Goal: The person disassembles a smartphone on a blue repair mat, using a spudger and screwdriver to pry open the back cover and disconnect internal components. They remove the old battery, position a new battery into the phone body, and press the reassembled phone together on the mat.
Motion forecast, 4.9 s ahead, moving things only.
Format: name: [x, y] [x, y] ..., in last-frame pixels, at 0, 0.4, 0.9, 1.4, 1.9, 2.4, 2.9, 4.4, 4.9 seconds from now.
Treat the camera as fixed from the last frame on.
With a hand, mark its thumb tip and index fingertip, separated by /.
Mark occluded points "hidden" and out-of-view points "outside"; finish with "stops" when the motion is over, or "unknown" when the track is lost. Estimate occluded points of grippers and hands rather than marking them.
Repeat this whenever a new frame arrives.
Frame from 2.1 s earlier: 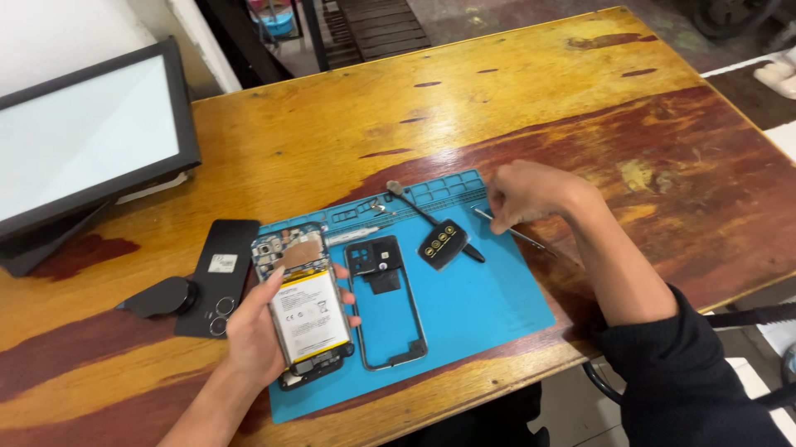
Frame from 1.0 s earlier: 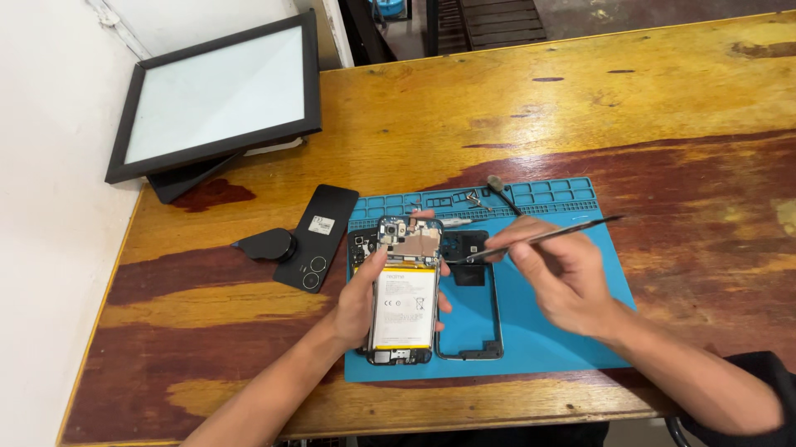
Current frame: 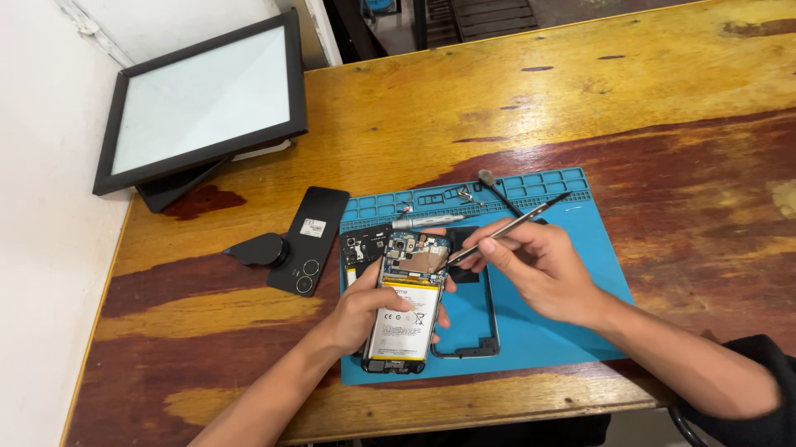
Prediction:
opened smartphone body with copper shield: [405, 302] [407, 302] [407, 303] [409, 304] [411, 303] [412, 300] [412, 300] [408, 294] [398, 274]
white battery with yellow edges: [403, 323] [405, 322] [404, 323] [406, 325] [408, 324] [410, 321] [410, 320] [409, 313] [406, 285]
thin metal pry tool: [504, 231] [504, 231] [506, 245] [500, 238] [496, 297] [514, 269] [516, 261] [485, 290] [486, 273]
small black and silver speaker module: [388, 366] [389, 365] [388, 366] [390, 367] [392, 366] [395, 364] [395, 363] [396, 361] [425, 332]
left hand: [403, 306]/[438, 240] [405, 306]/[439, 249] [407, 310]/[443, 246] [411, 311]/[445, 252] [417, 268]/[444, 272] [422, 276]/[442, 260] [423, 272]/[441, 259] [414, 264]/[426, 262] [383, 278]/[416, 233]
right hand: [487, 244]/[470, 242] [487, 245]/[468, 241] [480, 261]/[459, 255] [481, 250]/[462, 248] [471, 301]/[451, 285] [483, 277]/[467, 269] [483, 272]/[467, 264] [479, 296]/[471, 283] [471, 280]/[471, 278]

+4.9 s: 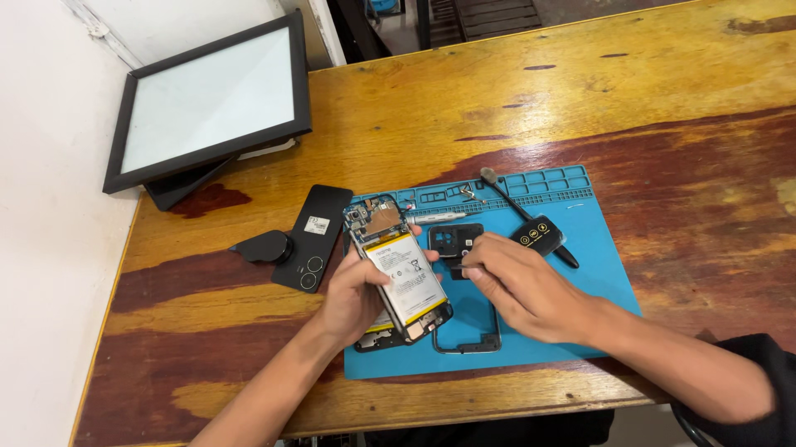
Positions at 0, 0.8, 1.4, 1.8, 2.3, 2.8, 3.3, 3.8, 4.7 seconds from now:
opened smartphone body with copper shield: [397, 268] [399, 289] [363, 261] [363, 263] [367, 264] [387, 271] [360, 259] [367, 252] [342, 244]
white battery with yellow edges: [405, 279] [430, 311] [471, 280] [466, 284] stops
thin metal pry tool: [483, 267] [477, 263] [490, 223] [478, 241] [453, 285] [436, 323] [473, 249] [478, 276] [449, 281]
small black and silver speaker module: [423, 325] [408, 354] [392, 317] [384, 325] [389, 324] [406, 335] [458, 272] [452, 280] hidden
left hand: [382, 272]/[415, 228] [393, 256]/[426, 243] [337, 218]/[386, 223] [313, 218]/[383, 215] [301, 221]/[378, 209] [320, 228]/[409, 233] [303, 217]/[371, 209] [382, 235]/[365, 187] [336, 221]/[344, 192]
right hand: [468, 274]/[469, 272] [469, 274]/[473, 265] [483, 233]/[493, 231] [476, 250]/[472, 233] [454, 298]/[442, 277] [444, 337]/[441, 318] [470, 259]/[476, 256] [482, 267]/[464, 246] [458, 287]/[441, 271]

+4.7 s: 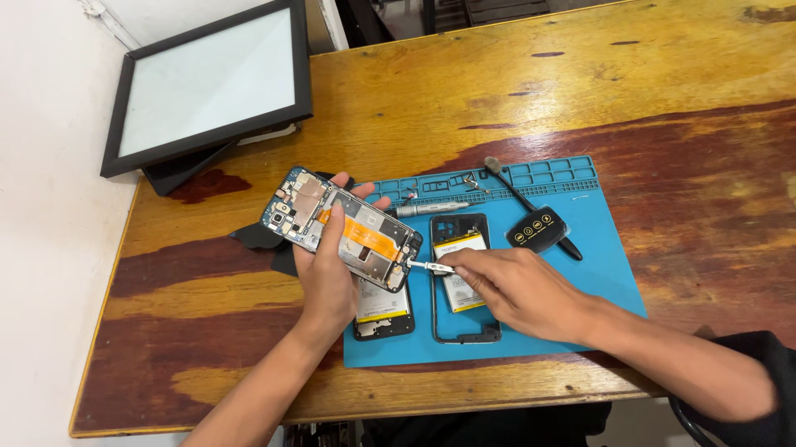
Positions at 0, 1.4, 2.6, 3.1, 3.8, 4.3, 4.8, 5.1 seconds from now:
left hand: [337, 206]/[345, 177] [354, 213]/[359, 183] [356, 210]/[361, 185] [349, 206]/[359, 183] [352, 206]/[364, 188] [345, 206]/[354, 181] [338, 207]/[347, 181] [338, 210]/[345, 183]
right hand: [459, 275]/[442, 259] [460, 276]/[449, 265] [457, 276]/[457, 277] [455, 280]/[453, 277] [457, 281]/[461, 282] [452, 277]/[458, 287] [454, 274]/[457, 279] [457, 270]/[457, 275]

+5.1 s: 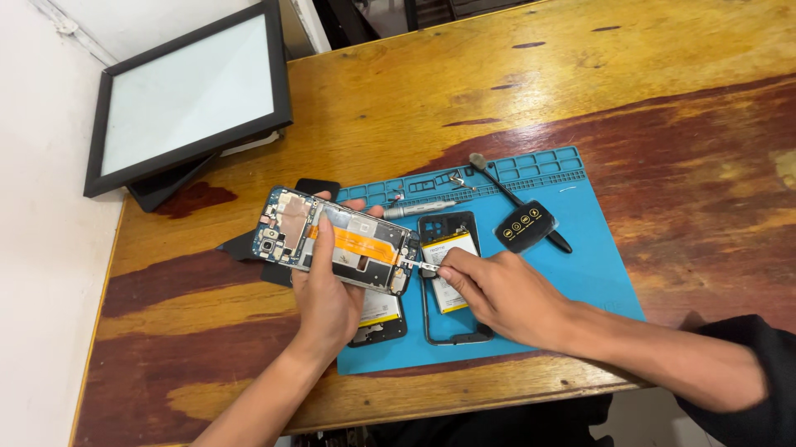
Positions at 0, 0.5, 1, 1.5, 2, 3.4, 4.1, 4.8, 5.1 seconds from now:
opened smartphone body with copper shield: [336, 241] [335, 243] [335, 243] [348, 247] [361, 258] [367, 268] [371, 265] [405, 291] [404, 288]
thin metal pry tool: [442, 269] [441, 273] [440, 273] [442, 302] [435, 333] [441, 333] [443, 314] [437, 300] [437, 300]
left hand: [321, 222]/[327, 193] [317, 220]/[325, 194] [316, 222]/[326, 194] [330, 220]/[344, 196] [351, 228]/[370, 207] [368, 241]/[379, 219] [379, 249]/[393, 222] [414, 281]/[428, 249] [409, 278]/[424, 243]
right hand: [445, 274]/[447, 279] [440, 277]/[448, 292] [439, 277]/[446, 287] [444, 312]/[425, 283] [447, 307]/[422, 294] [441, 304]/[422, 294] [443, 348]/[415, 281] [433, 339]/[403, 255] [431, 326]/[408, 256]

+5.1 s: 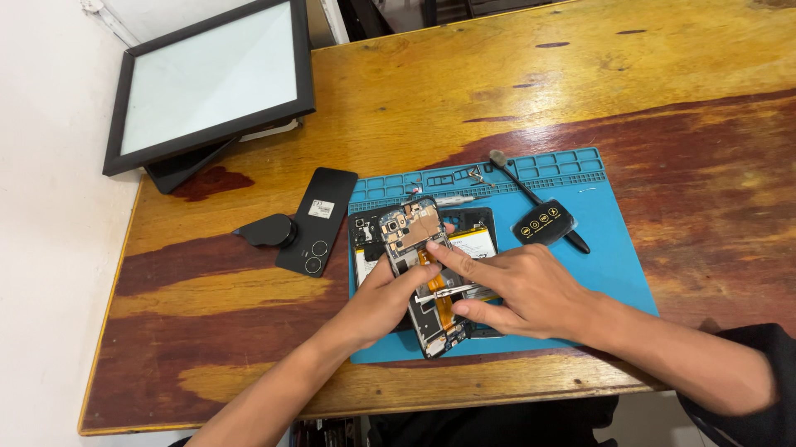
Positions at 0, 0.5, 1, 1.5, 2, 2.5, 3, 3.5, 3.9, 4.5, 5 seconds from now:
opened smartphone body with copper shield: [425, 276] [428, 285] [435, 277] [452, 281] [449, 295] [450, 300] [451, 304] [455, 300] [454, 302] [452, 303] [444, 275]
thin metal pry tool: [461, 288] [461, 296] [467, 324] [502, 319] [495, 321] [499, 320] [501, 321] [502, 317] [500, 318] [500, 318] [513, 294]
left hand: [432, 265]/[447, 232] [443, 283]/[454, 240] [451, 331]/[464, 277] [438, 274]/[422, 213] [429, 271]/[428, 265] [430, 282]/[428, 275] [431, 291]/[429, 285] [437, 287]/[430, 274] [433, 286]/[428, 277] [431, 284]/[430, 276] [420, 268]/[417, 261]
right hand: [455, 313]/[434, 243] [453, 319]/[434, 246] [448, 357]/[429, 255] [490, 345]/[441, 256] [489, 346]/[441, 275] [493, 350]/[441, 282] [495, 355]/[442, 286] [498, 349]/[443, 284] [497, 351]/[443, 286] [495, 351]/[441, 284] [496, 311]/[456, 268]

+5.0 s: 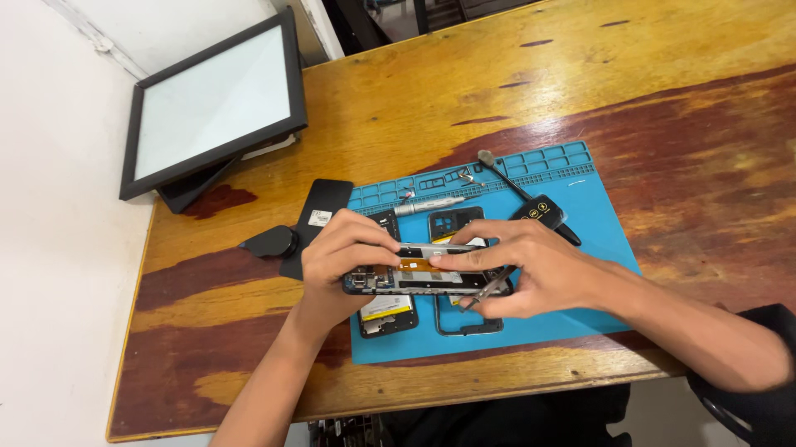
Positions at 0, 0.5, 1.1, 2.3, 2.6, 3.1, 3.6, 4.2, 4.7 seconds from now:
opened smartphone body with copper shield: [425, 269] [417, 263] [416, 274] [411, 240] [415, 238] [414, 238] [415, 239] [415, 242] [420, 247]
thin metal pry tool: [494, 284] [512, 279] [521, 313] [513, 277] [506, 262] [506, 262] [512, 263] stops
left hand: [402, 264]/[396, 257] [392, 252]/[390, 247] [392, 247]/[378, 245] [372, 236]/[370, 235] [373, 236]/[373, 235] [374, 235]/[374, 234] [379, 236]/[376, 237] [382, 242]/[375, 242] [379, 240]/[377, 244]
right hand: [480, 302]/[437, 262] [469, 278]/[471, 238] [494, 275]/[493, 265] [493, 246]/[486, 224] [509, 240]/[484, 220] [509, 240]/[483, 217] [498, 240]/[490, 219] [488, 241]/[496, 228] [505, 237]/[490, 230]

